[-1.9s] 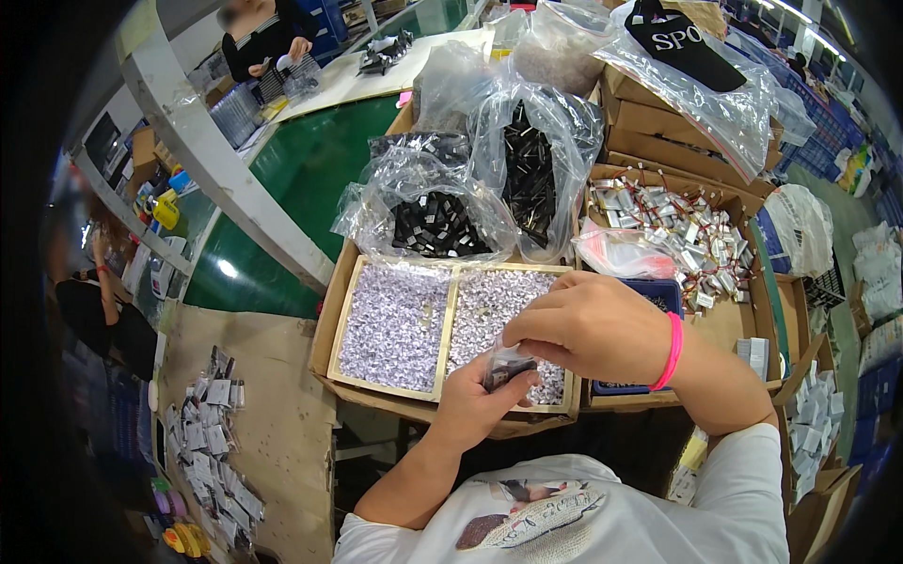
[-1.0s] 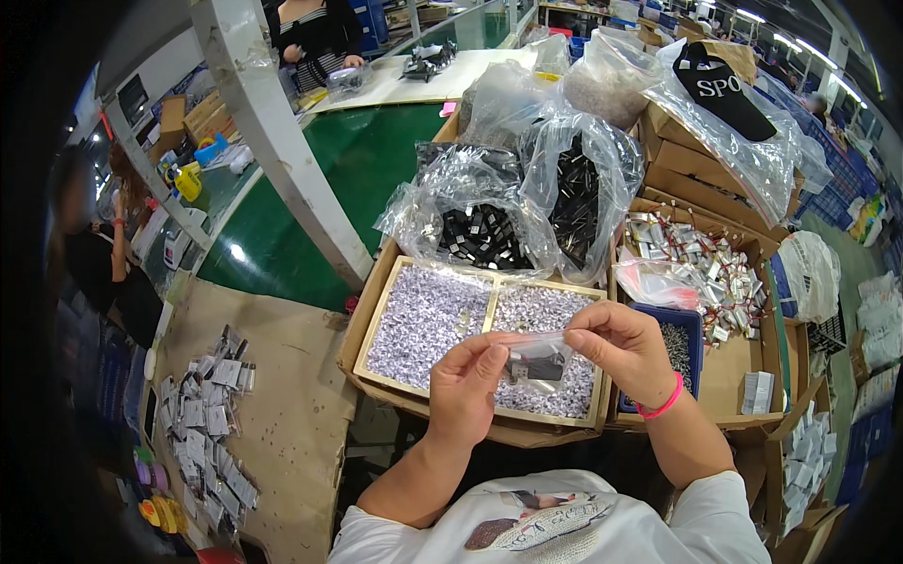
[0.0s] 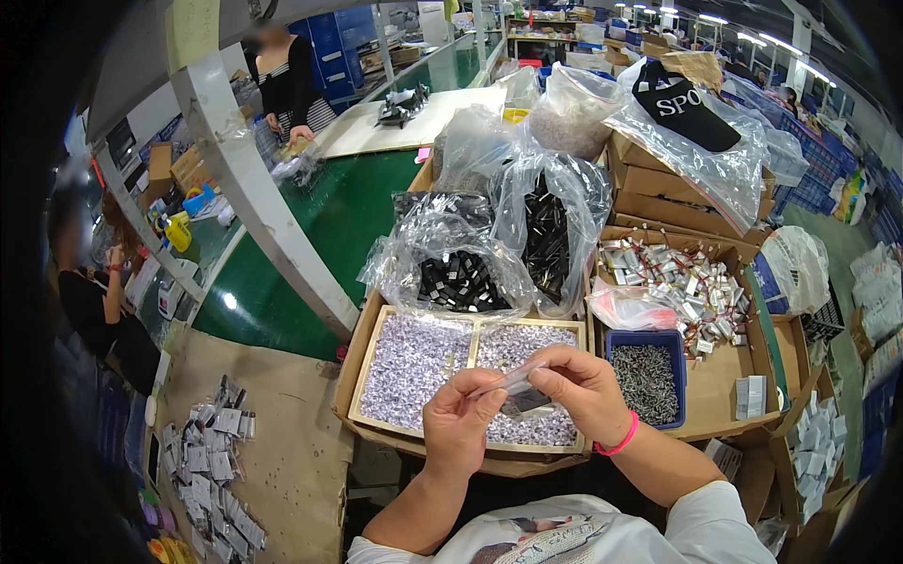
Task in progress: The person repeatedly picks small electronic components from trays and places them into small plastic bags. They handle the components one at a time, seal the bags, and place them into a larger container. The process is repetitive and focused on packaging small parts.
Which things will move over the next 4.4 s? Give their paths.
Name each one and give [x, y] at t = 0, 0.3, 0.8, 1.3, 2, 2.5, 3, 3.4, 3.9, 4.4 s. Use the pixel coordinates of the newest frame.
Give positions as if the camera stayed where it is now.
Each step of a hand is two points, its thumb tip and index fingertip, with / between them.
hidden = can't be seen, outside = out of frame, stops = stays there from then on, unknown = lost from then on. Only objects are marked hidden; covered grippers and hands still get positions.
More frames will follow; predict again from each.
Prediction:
filled clear zip bag: [525, 392] [517, 406] [512, 414] [520, 416] [523, 422] [529, 419] [529, 397] [522, 394] [516, 417] [516, 408]
left hand: [493, 394]/[490, 382] [500, 398]/[494, 387] [510, 403]/[502, 390] [515, 398]/[507, 385] [518, 406]/[507, 394] [516, 400]/[512, 390] [502, 397]/[495, 380] [484, 383]/[488, 374] [503, 392]/[502, 386] [491, 387]/[493, 384]
right hand: [538, 380]/[524, 370] [528, 395]/[519, 383] [524, 398]/[516, 384] [527, 393]/[519, 382] [527, 399]/[525, 391] [528, 400]/[526, 392] [553, 374]/[549, 364] [547, 381]/[545, 371] [526, 402]/[524, 390] [551, 409]/[549, 403]

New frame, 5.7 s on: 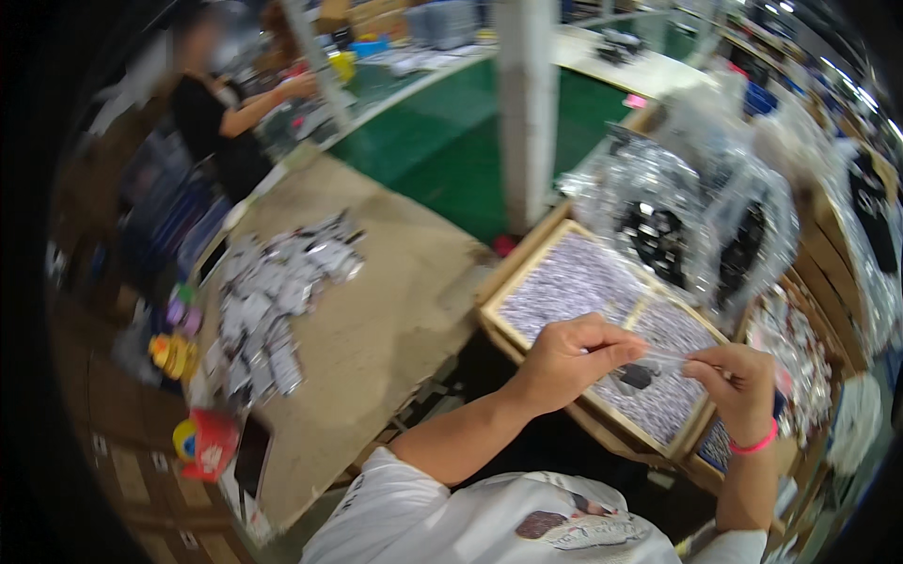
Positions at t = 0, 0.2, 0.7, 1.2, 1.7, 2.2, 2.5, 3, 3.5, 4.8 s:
filled clear zip bag: [646, 371] [486, 264] hidden hidden hidden hidden hidden hidden hidden hidden
clear zip bag with red seal: hidden hidden hidden hidden hidden [706, 383] [664, 388] [658, 350] [666, 337] [681, 385]
left hand: [629, 351]/[633, 341] [452, 256]/[457, 247] [428, 251]/[435, 244] [646, 411]/[659, 408] [635, 402]/[645, 395] [668, 389]/[682, 366] [649, 394]/[650, 389] [640, 360]/[640, 352] [654, 359]/[656, 361] [661, 395]/[653, 387]
right hand: [689, 370]/[693, 362] [691, 361]/[693, 358] [727, 408]/[723, 403] [774, 363]/[775, 366] [756, 360]/[752, 364] [741, 390]/[741, 384] [684, 398]/[682, 383] [678, 373]/[680, 366] [668, 371]/[671, 360] [695, 431]/[704, 426]

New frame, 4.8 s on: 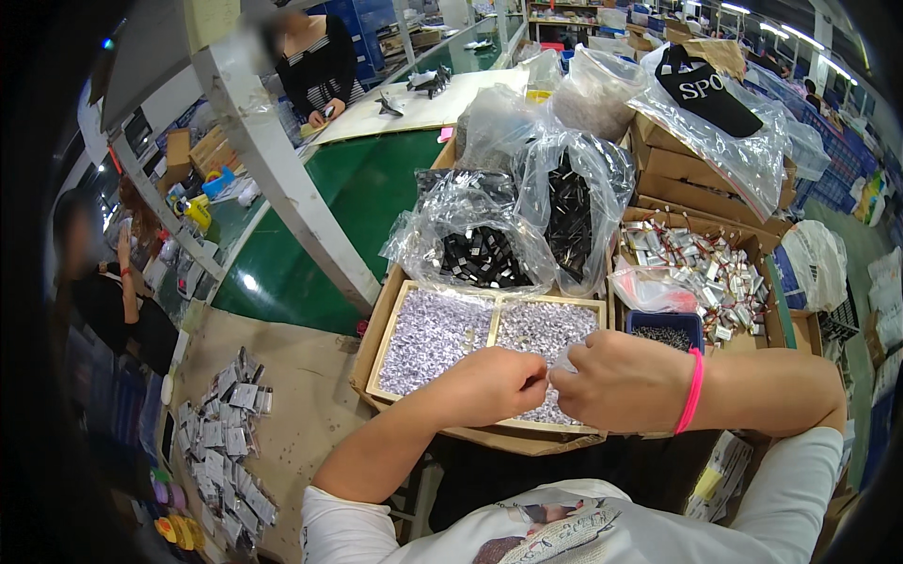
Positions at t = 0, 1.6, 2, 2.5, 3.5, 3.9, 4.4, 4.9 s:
clear zip bag with red seal: [556, 372] [542, 410] [544, 413] [518, 425] [550, 387] [560, 388] [528, 383] [521, 384]
folded white paper leaflet: hidden [766, 385] [670, 381] [532, 400] [549, 401] [560, 400] [526, 394] [517, 395]
left hand: [540, 390]/[534, 386] [567, 427]/[561, 387] [564, 446]/[575, 392] [537, 431]/[553, 381] [563, 401]/[579, 388] [575, 401]/[585, 388] [541, 391]/[550, 376] [532, 391]/[538, 378]
right hand: [595, 404]/[602, 395] [782, 383]/[781, 376] [702, 369]/[703, 355] [555, 380]/[548, 369] [708, 326]/[705, 320] [727, 319]/[712, 297] [766, 340]/[756, 327] [728, 385]/[731, 371]

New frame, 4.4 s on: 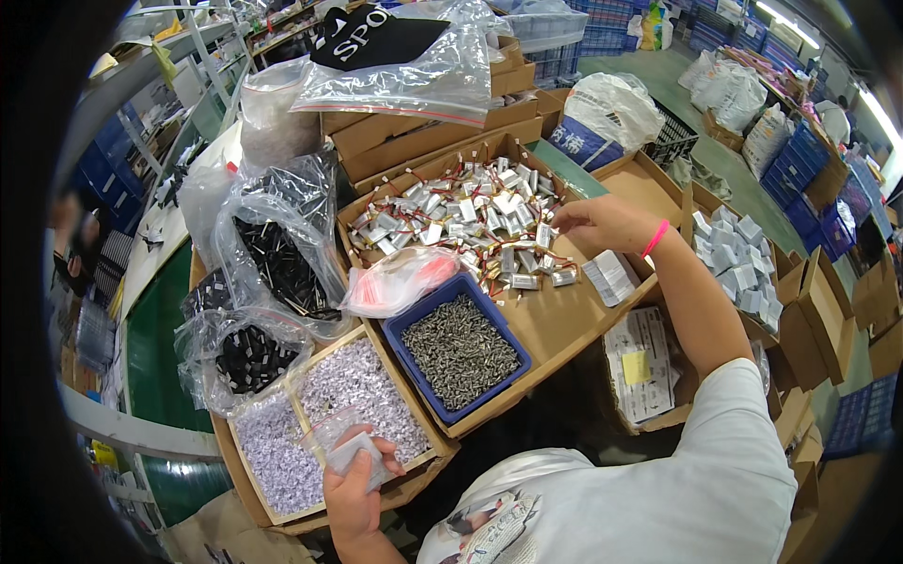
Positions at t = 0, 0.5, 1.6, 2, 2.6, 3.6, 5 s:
clear zip bag with red seal: [350, 450] [349, 452] [353, 451] [394, 443] [397, 446] [341, 453] [329, 467]
folded white paper leaflet: [356, 460] [353, 463] [360, 463] [390, 453] [396, 452] [343, 461] [338, 464]
silver battery with red wires: [564, 278] [560, 290] [508, 283] [364, 437] [366, 450] [277, 480] [318, 468]
left hand: [363, 451]/[367, 428] [359, 453]/[361, 433] [374, 460]/[380, 436] [401, 456]/[407, 430] [414, 458]/[421, 440] [371, 462]/[357, 430] [351, 465]/[353, 429]
right hand: [576, 232]/[556, 227] [565, 299]/[560, 282] [519, 298]/[515, 266] [408, 433]/[368, 416] [404, 425]/[380, 426] [299, 439]/[267, 446] [320, 460]/[301, 449]

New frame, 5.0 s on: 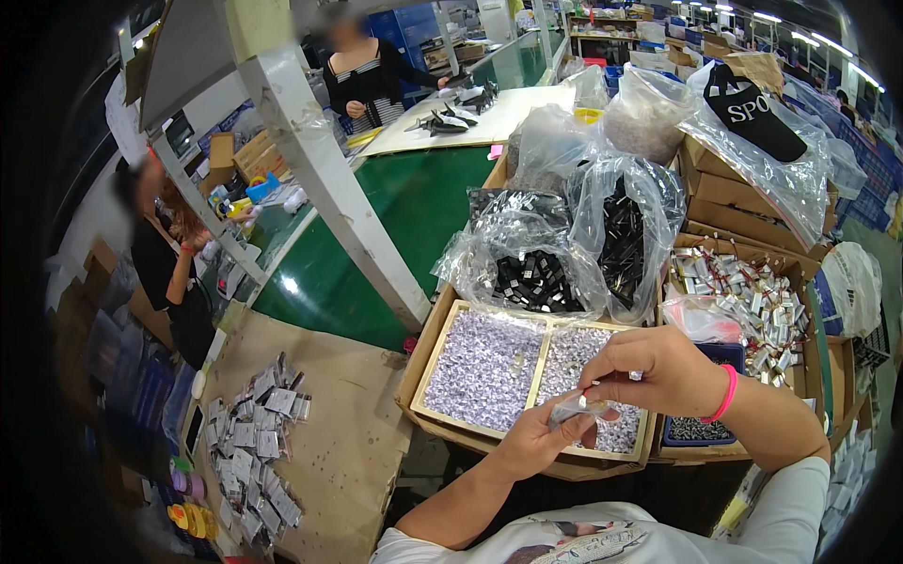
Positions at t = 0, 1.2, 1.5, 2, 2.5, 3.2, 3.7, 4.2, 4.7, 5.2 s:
clear zip bag with red seal: [574, 410] [567, 405] [560, 406] [554, 408] [561, 403] [558, 414] [560, 408] [589, 420] [511, 385] [504, 369]
folded white paper leaflet: [567, 413] [563, 408] [556, 408] [550, 409] [557, 408] [553, 418] [556, 412] [582, 427] [516, 401] [509, 382]
silver battery with red wires: [583, 406] hidden hidden hidden hidden hidden hidden hidden [516, 398] [511, 380]
left hand: [586, 421]/[604, 396] [568, 404]/[585, 378] [553, 404]/[577, 370] [562, 412]/[568, 367] [569, 426]/[570, 363] [583, 423]/[576, 381] [585, 417]/[589, 394] [613, 432]/[612, 414] [534, 402]/[541, 388] [519, 393]/[534, 369]
right hand: [595, 401]/[585, 382] [607, 400]/[581, 380] [584, 415]/[561, 380] [580, 415]/[569, 388] [608, 412]/[586, 397] [589, 416]/[583, 395] [590, 407]/[589, 391] [617, 412]/[608, 395] [564, 301]/[563, 299] [538, 292]/[535, 284]

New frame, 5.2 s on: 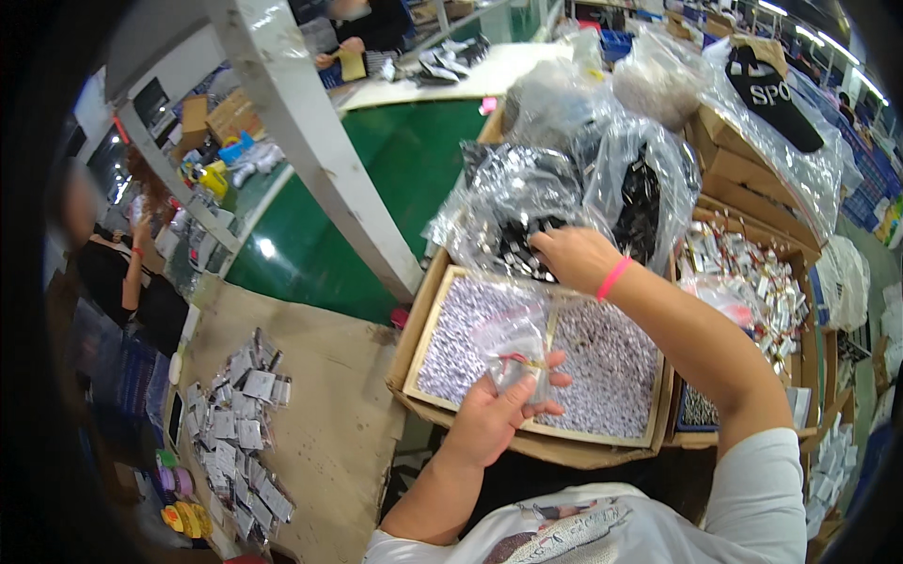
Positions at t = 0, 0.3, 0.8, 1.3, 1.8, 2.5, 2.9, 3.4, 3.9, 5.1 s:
clear zip bag with red seal: [512, 350] [546, 349] [617, 381] [620, 389] [597, 381] [591, 379] [574, 375] [528, 369] [559, 369] [594, 391]
folded white paper leaflet: [518, 365] [544, 366] [611, 387] [612, 396] [584, 384] hidden hidden hidden hidden hidden
silver battery with red wires: [521, 362] [550, 360] [620, 386] hidden hidden [591, 385] [577, 393] [535, 386] [563, 387] [595, 408]
black USB charger: [538, 248] [602, 279] [674, 363] [641, 380] [621, 380] [579, 394] [559, 399] [518, 393] [545, 399] [575, 414]
small black screwdriver: hidden hidden hidden hidden hidden hidden hidden hidden [611, 291] [651, 335]
left hand: [531, 378]/[545, 349] [567, 381]/[569, 353] [632, 402]/[631, 381] [637, 413]/[640, 383] [609, 403]/[610, 370] [611, 406]/[608, 358] [586, 403]/[594, 379] [548, 396]/[555, 370] [580, 405]/[587, 376] [608, 426]/[612, 394]
right hand: [542, 259]/[538, 250] [615, 297]/[606, 265] [703, 357]/[690, 347] [672, 365]/[657, 363] [646, 368]/[632, 361] [629, 375]/[627, 366] [657, 277]/[645, 270] [632, 248]/[635, 249] [628, 285]/[616, 273] [658, 329]/[652, 287]

